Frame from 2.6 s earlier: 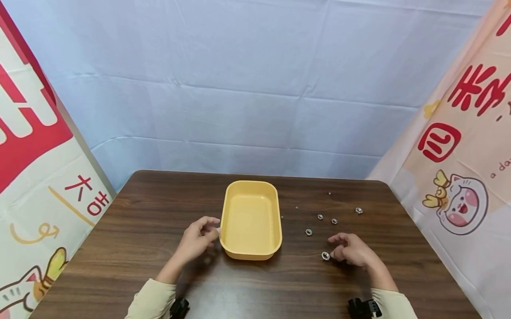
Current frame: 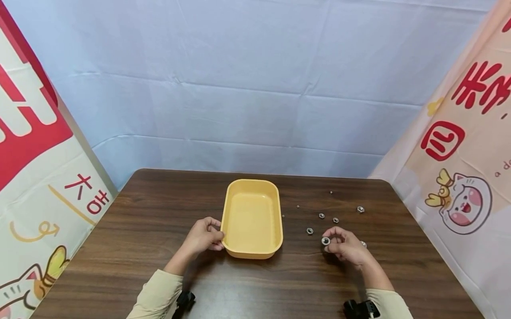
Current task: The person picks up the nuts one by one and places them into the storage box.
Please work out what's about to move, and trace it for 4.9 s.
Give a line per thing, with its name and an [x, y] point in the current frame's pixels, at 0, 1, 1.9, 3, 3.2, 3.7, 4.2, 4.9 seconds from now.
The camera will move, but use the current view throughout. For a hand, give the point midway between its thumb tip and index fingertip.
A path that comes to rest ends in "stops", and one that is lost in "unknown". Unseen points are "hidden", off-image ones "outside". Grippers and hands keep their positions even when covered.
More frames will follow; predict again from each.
large silver hex nut: [326, 241] [314, 234] [299, 223] [288, 212] [285, 210] [278, 207] [270, 209] hidden
right hand: [331, 244] [319, 236] [304, 225] [294, 214] [291, 212] [283, 209] [276, 209] [275, 206]

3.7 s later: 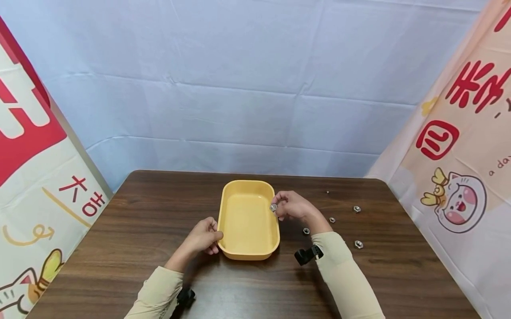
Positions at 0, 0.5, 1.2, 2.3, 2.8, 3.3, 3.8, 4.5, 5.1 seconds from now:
large silver hex nut: [274, 207] [266, 209] hidden [258, 223] stops
right hand: [280, 209] [273, 210] [271, 207] [259, 211] [257, 215] [258, 214] [266, 212] [275, 218] [285, 218]

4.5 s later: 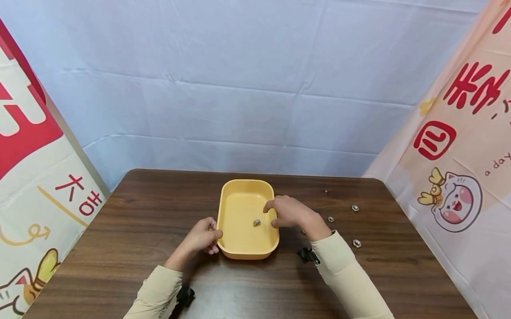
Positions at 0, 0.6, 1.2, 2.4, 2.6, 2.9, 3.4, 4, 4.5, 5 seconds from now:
right hand: [274, 218] [284, 217] [289, 214] [286, 216] [285, 215] [286, 217] [287, 219] stops

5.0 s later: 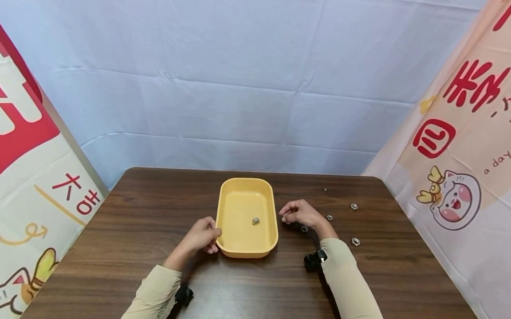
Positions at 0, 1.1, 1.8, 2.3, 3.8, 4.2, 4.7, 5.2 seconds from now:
tiny silver nut: [282, 217] [281, 209] [267, 201] [260, 204] hidden [247, 218] stops
right hand: [289, 216] [287, 208] [273, 201] [265, 201] [263, 206] [261, 206] [252, 214] [260, 216]

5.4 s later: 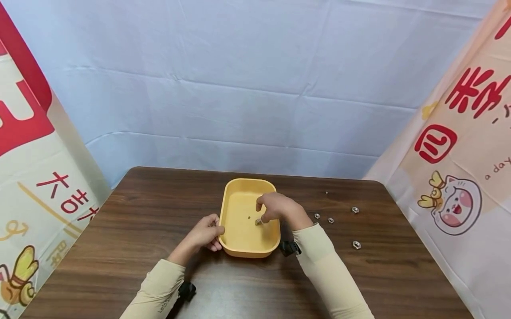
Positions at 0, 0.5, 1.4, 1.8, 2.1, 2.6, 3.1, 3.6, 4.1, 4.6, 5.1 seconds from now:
right hand: [265, 216] [279, 215] [303, 223] [311, 227] [313, 229] [316, 229] [314, 229] [311, 233] [315, 230] [316, 228] [308, 226]

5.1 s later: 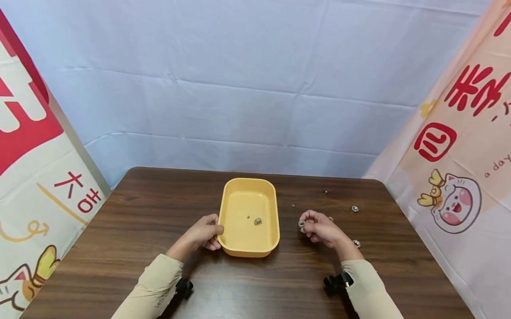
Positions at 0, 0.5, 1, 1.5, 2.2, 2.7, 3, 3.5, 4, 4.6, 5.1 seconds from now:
medium silver hex nut: [302, 223] [299, 213] [289, 209] [279, 202] [265, 195] [259, 197] [257, 199] hidden hidden hidden hidden
right hand: [308, 225] [305, 216] [296, 211] [285, 204] [270, 197] [264, 198] [268, 199] [266, 206] [265, 206] [256, 209] [261, 208]

